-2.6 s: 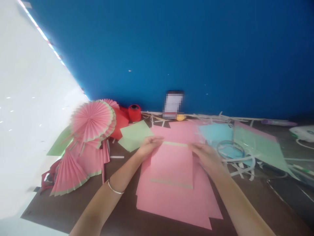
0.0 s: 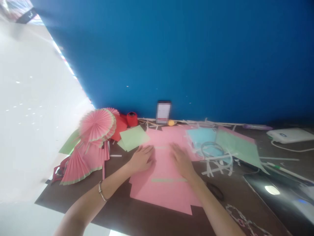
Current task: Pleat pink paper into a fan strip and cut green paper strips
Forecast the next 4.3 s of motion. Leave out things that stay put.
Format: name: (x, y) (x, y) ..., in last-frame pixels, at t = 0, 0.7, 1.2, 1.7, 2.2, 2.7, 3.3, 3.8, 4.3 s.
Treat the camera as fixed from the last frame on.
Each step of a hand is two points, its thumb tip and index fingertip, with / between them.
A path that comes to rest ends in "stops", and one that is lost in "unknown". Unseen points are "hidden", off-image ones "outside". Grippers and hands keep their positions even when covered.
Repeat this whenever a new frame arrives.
pink paper sheet with green edge strips: (166, 165) (156, 151) (159, 146) (162, 147) stops
left hand: (154, 159)/(155, 148) (136, 154)/(144, 149) (144, 158)/(147, 156) (148, 156)/(152, 154) (146, 157)/(149, 160) (148, 157)/(148, 160) (147, 155)/(146, 157) (148, 154)/(147, 155) (147, 153)/(150, 151)
right hand: (173, 152)/(169, 144) (174, 169)/(169, 165) (176, 163)/(171, 161) (180, 163)/(176, 162) (178, 164)/(176, 165) (178, 162)/(177, 164) (178, 161)/(176, 161) (177, 161)/(175, 160) (177, 159)/(177, 157)

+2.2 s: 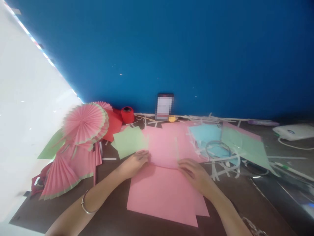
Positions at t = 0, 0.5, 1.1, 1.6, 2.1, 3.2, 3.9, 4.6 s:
left hand: (145, 161)/(148, 164) (146, 160)/(147, 163) (145, 157)/(145, 160) (146, 156)/(146, 157) (145, 155)/(149, 153) (145, 155)/(148, 154) (146, 155)/(147, 155) (148, 156)/(145, 160)
right hand: (181, 168)/(179, 169) (181, 166)/(180, 167) (181, 164)/(178, 164) (179, 163)/(177, 162) (180, 162)/(179, 158) (162, 177)/(164, 158) (177, 167)/(177, 168) (175, 162)/(177, 167)

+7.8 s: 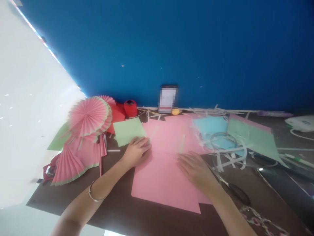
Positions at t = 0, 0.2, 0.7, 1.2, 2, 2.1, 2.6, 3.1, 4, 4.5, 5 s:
pink paper sheet with green edge strips: (167, 141) (167, 141) (170, 157) (166, 154) (164, 160) (164, 161) (164, 161) (167, 161) (169, 166) (170, 169) (170, 169)
left hand: (148, 150)/(151, 147) (150, 151)/(151, 147) (151, 144)/(149, 150) (154, 143)/(154, 143) (147, 141)/(153, 142) (146, 141)/(152, 141) (154, 142)/(152, 142) (156, 141)/(156, 139) (161, 149)/(160, 151) (162, 151)/(162, 154) (160, 149)/(159, 152)
right hand: (181, 164)/(176, 163) (185, 163)/(175, 161) (191, 153)/(190, 157) (178, 146)/(177, 149) (183, 152)/(179, 155) (184, 153)/(179, 155) (175, 149)/(176, 150) (183, 146)/(183, 147) (180, 146)/(179, 147) (177, 148)/(176, 146) (176, 150)/(176, 150)

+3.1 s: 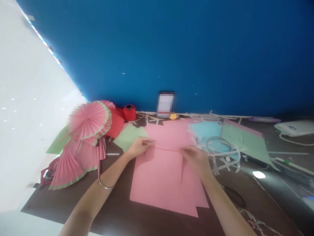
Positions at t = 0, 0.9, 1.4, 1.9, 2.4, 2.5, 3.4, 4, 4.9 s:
pink paper sheet with green edge strips: (165, 164) (167, 169) (168, 172) (168, 172) (168, 169) (167, 168) (165, 166) (162, 162) (157, 164)
left hand: (154, 145)/(155, 143) (159, 152)/(158, 154) (160, 154)/(160, 158) (158, 153)/(157, 155) (157, 151)/(156, 151) (156, 149)/(155, 150) (155, 145)/(155, 144) (153, 142)/(154, 140) (155, 144)/(153, 141)
right hand: (180, 150)/(180, 150) (177, 149)/(177, 150) (175, 151)/(174, 149) (174, 153)/(173, 153) (176, 151)/(176, 151) (177, 150)/(176, 151) (178, 149)/(176, 150) (179, 152)/(178, 150) (174, 154)/(175, 153)

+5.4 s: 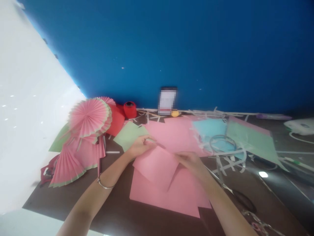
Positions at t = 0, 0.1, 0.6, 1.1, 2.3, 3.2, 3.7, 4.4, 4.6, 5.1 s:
pink paper sheet with green edge strips: (156, 166) (156, 166) (155, 166) (158, 166) (167, 141) stops
left hand: (157, 145)/(155, 142) (156, 145)/(155, 142) (156, 143)/(156, 141) (154, 142)/(157, 141) (155, 150)/(152, 155) (158, 150)/(152, 152) (154, 146)/(149, 150) (154, 148)/(147, 150) (154, 148)/(147, 149) (153, 148)/(151, 146)
right hand: (173, 154)/(169, 155) (173, 155)/(170, 155) (172, 156)/(170, 156) (176, 155)/(174, 157) (175, 157)/(170, 157) (171, 153)/(174, 157) (173, 149)/(178, 156) (172, 149)/(176, 156) (173, 150)/(178, 156) (175, 150)/(182, 155)

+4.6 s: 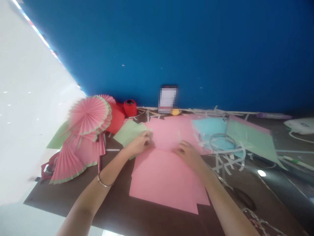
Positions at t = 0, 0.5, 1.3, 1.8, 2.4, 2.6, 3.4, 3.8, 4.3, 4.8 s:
left hand: (154, 146)/(147, 148) (153, 146)/(151, 145) (152, 148)/(160, 149) (152, 143)/(156, 140) (153, 144)/(156, 138) (154, 144)/(156, 139) (153, 144)/(156, 139) (157, 147)/(159, 145) (159, 147)/(157, 149) (158, 145)/(155, 146)
right hand: (173, 148)/(178, 154) (175, 148)/(182, 153) (177, 152)/(168, 148) (175, 153)/(164, 150) (178, 156)/(162, 149) (189, 161)/(169, 151) (179, 151)/(181, 153) (182, 152)/(181, 152) (178, 153)/(178, 158) (182, 152)/(183, 155)

